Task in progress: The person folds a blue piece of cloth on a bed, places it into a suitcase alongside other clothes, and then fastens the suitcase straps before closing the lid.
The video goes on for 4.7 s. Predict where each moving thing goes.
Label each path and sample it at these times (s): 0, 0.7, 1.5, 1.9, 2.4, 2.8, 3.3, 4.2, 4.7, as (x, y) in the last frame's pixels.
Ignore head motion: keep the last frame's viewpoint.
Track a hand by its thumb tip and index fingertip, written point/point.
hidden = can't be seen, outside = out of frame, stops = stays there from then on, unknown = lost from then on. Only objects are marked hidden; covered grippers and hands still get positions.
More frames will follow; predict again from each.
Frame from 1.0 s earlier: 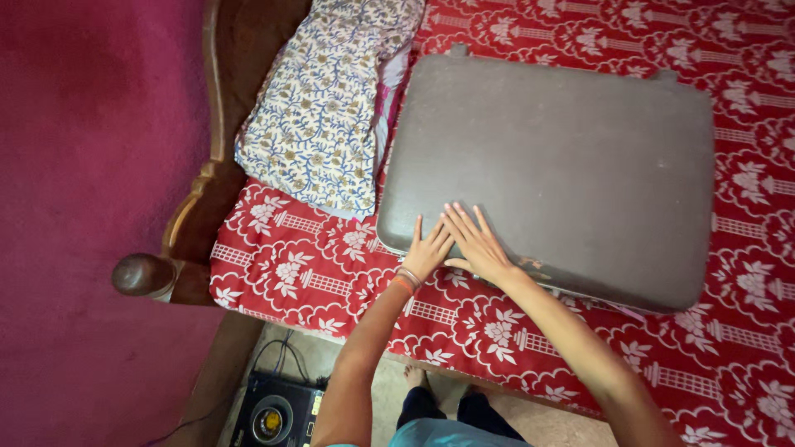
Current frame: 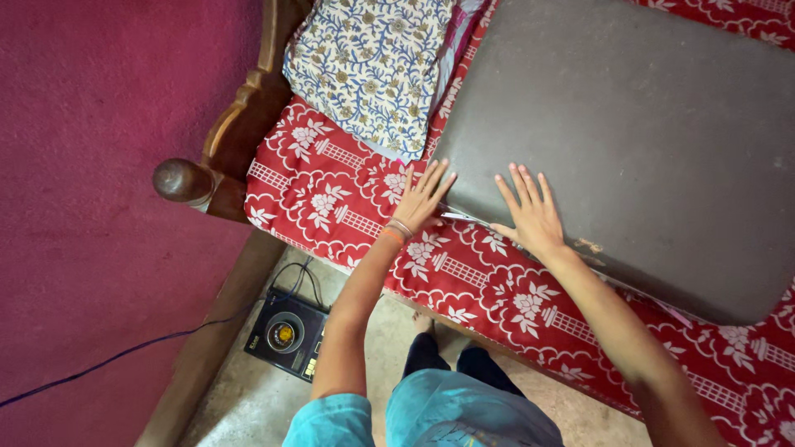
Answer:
grey hard-shell suitcase: (621, 149) (621, 152) (622, 152) (625, 147) (631, 147) (642, 149) (661, 153) (676, 143) (657, 131)
left hand: (439, 224)/(455, 170) (447, 218)/(455, 171) (438, 194)/(453, 171) (441, 194)/(451, 171) (454, 207)/(453, 171) (495, 230)/(504, 177) (539, 245)/(550, 194) (630, 279)/(670, 229) (619, 278)/(671, 232)
right hand: (490, 228)/(500, 175) (491, 228)/(501, 175) (491, 229)/(502, 176) (492, 228)/(500, 175) (493, 229)/(501, 175) (493, 227)/(507, 176) (529, 232)/(548, 191) (635, 277)/(686, 235) (672, 299)/(694, 259)

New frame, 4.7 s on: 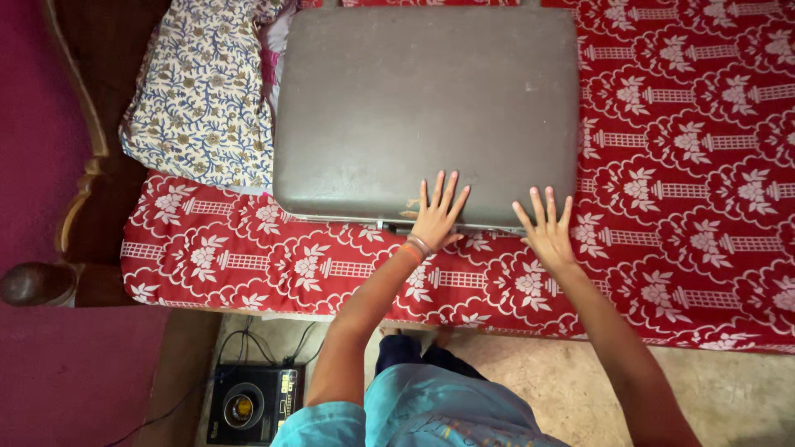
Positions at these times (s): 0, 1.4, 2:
left hand: (460, 239)/(468, 186) (435, 195)/(429, 204) (390, 164)/(397, 207)
right hand: (522, 241)/(515, 202) (487, 179)/(479, 206) (476, 156)/(468, 199)

